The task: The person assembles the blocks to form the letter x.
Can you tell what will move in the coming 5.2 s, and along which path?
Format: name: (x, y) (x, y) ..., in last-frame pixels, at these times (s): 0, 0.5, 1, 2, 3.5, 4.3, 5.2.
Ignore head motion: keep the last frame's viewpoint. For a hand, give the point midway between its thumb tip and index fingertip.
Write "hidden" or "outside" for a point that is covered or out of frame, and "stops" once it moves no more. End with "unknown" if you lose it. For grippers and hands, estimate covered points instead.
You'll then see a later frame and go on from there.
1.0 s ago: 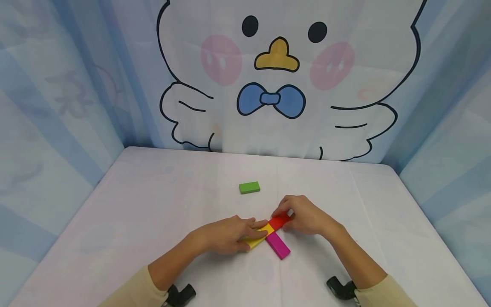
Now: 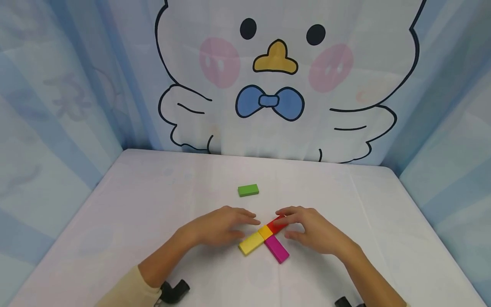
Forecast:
left hand: (254, 229) (244, 207) (243, 200) (252, 191) (252, 190) (249, 190) (250, 198)
right hand: (280, 229) (277, 239) (276, 246) stops

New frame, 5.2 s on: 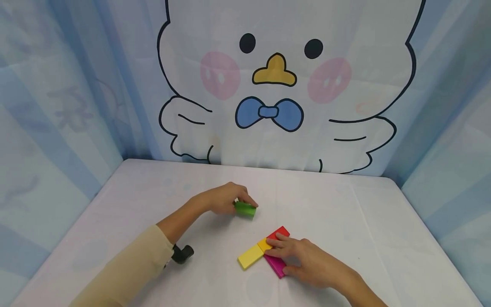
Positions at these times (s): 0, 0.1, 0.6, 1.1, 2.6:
green rectangular block: (245, 209) (245, 210) (246, 218) (248, 223) (254, 232)
left hand: (249, 208) (249, 209) (250, 217) (250, 222) (256, 232)

